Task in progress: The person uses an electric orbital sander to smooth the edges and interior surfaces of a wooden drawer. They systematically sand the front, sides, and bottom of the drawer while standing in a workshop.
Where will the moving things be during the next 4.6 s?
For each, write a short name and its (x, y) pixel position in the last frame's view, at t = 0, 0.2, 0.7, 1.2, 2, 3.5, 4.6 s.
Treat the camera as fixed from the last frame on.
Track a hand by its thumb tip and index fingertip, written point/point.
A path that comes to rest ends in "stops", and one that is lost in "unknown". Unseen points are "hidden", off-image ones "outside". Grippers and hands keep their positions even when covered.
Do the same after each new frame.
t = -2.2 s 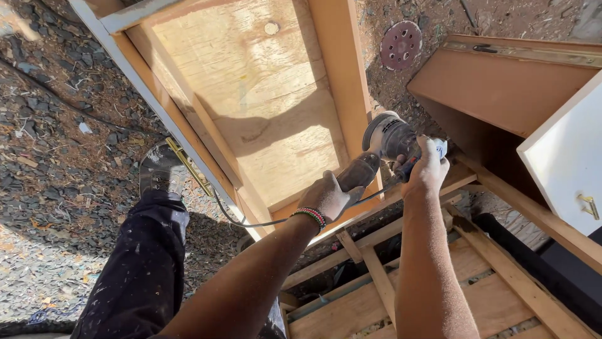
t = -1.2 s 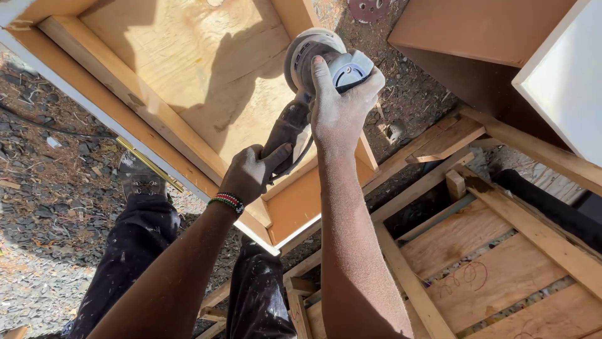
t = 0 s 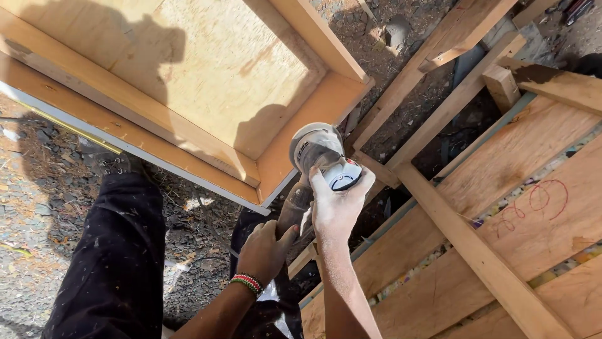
grey and blue orbital sander: (322, 160) (333, 158) (377, 107) (329, 146) (330, 151) (323, 116) (313, 144)
left hand: (296, 229)/(279, 241) (278, 224)/(270, 212) (313, 172)/(301, 153) (306, 179)/(300, 190) (311, 184)/(301, 182) (319, 200)/(327, 191) (239, 159)/(248, 157)
right hand: (316, 169)/(349, 166) (334, 165)/(358, 166) (385, 108)/(414, 118) (335, 151)/(362, 158) (331, 155)/(359, 161) (305, 125)/(324, 89) (298, 155)/(329, 114)

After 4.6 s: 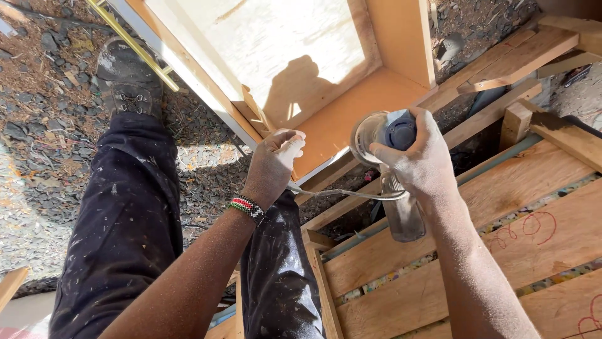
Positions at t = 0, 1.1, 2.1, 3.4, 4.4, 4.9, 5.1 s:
grey and blue orbital sander: (386, 139) (422, 133) (348, 174) (376, 161) (462, 104) (351, 177) (352, 175)
left hand: (301, 136)/(305, 136) (318, 140)/(320, 141) (304, 123)/(300, 152) (378, 187)/(379, 164) (346, 144)/(343, 139) (313, 119)/(308, 114) (303, 120)/(302, 119)
right hand: (373, 147)/(406, 114) (433, 150)/(451, 157) (367, 192)/(359, 183) (374, 173)/(397, 165) (476, 111)/(497, 111) (341, 208)/(368, 185) (338, 205)/(367, 183)

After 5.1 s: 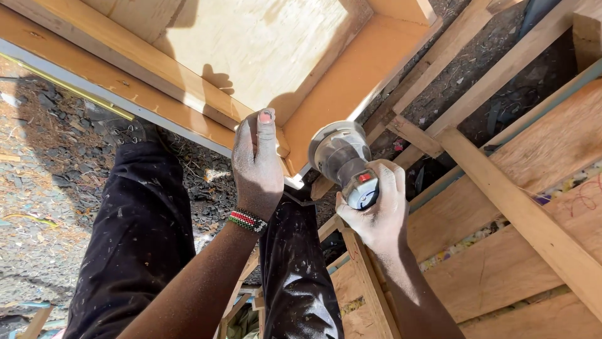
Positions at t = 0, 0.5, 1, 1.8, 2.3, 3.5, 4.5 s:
grey and blue orbital sander: (346, 162) (330, 175) (327, 181) (227, 190) (288, 168) (290, 134) (269, 128)
left hand: (263, 117)/(271, 113) (240, 110)/(255, 118) (214, 101)/(233, 111) (180, 161)/(180, 157) (139, 135)/(189, 143) (130, 144)/(200, 129) (90, 119)/(191, 125)
right hand: (338, 198)/(366, 167) (322, 208)/(345, 179) (323, 212)/(348, 182) (197, 219)/(239, 192) (297, 152)/(310, 135) (295, 101)/(304, 106) (281, 99)/(288, 100)

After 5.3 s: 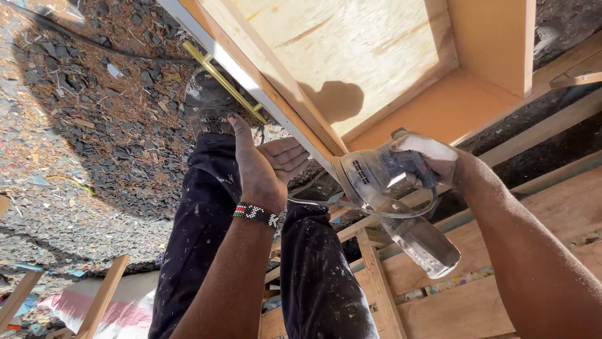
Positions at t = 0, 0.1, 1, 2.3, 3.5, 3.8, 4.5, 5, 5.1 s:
grey and blue orbital sander: (376, 172) (382, 180) (382, 171) (345, 126) (385, 234) (371, 226) (360, 224) (376, 231) (373, 230)
left hand: (229, 121)/(299, 136) (231, 121)/(299, 136) (226, 129)/(298, 135) (220, 125)/(299, 133) (398, 266)/(375, 230) (358, 246)/(337, 214) (351, 246)/(330, 214) (368, 252)/(346, 219) (362, 250)/(341, 216)
right hand: (398, 147)/(400, 151) (398, 156)/(398, 160) (397, 141)/(397, 147) (367, 96)/(370, 98) (388, 268)/(392, 249) (386, 257)/(376, 233) (361, 245)/(365, 228) (393, 260)/(383, 237) (389, 256)/(378, 233)

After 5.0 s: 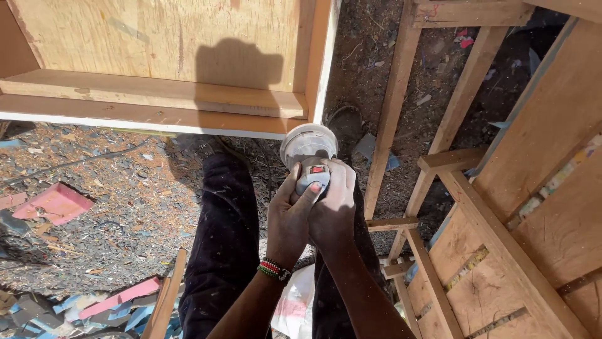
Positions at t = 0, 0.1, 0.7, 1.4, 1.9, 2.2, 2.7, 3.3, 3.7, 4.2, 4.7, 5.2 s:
grey and blue orbital sander: (310, 158) (308, 159) (325, 161) (195, 159) (264, 158) (332, 157) (261, 161) (286, 153) (175, 162) (171, 151) (317, 154) (270, 150)
left hand: (315, 183)/(295, 162) (306, 184)/(287, 162) (335, 188)/(314, 165) (188, 187)/(187, 170) (265, 187)/(251, 166) (348, 187)/(329, 163) (259, 193)/(251, 170) (297, 185)/(288, 155) (176, 188)/(178, 169) (180, 177)/(180, 157) (338, 181)/(321, 153) (282, 172)/(274, 151)
right hand: (318, 178)/(325, 160) (311, 177)/(318, 158) (323, 184)/(342, 163) (181, 191)/(191, 163) (255, 185)/(273, 163) (336, 187)/(354, 163) (259, 207)/(264, 170) (292, 195)/(314, 152) (176, 195)/(179, 167) (167, 182)/(164, 147) (317, 184)/(339, 158) (270, 175)/(282, 153)

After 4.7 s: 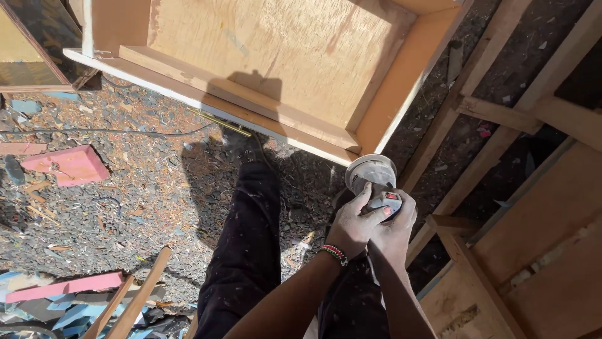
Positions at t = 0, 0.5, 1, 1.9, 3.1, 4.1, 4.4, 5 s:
grey and blue orbital sander: (375, 185) (340, 171) (212, 139) (124, 82) (404, 194) (428, 236) (504, 286) (601, 321)
wooden drawer with white front and gold handle: (273, 57) (273, 57) (273, 57) (273, 57) (273, 57) (261, 50) outside outside
left hand: (391, 211)/(373, 186) (350, 190)/(335, 173) (205, 156)/(206, 143) (117, 92)/(137, 94) (417, 215)/(398, 199) (329, 188)/(328, 182) (335, 141)/(354, 136) (317, 89)/(427, 76)
right hand: (370, 209)/(396, 193) (336, 191)/(351, 175) (207, 165)/(211, 138) (123, 104)/(116, 72) (408, 210)/(426, 205) (423, 265)/(463, 251) outside/(552, 312) outside

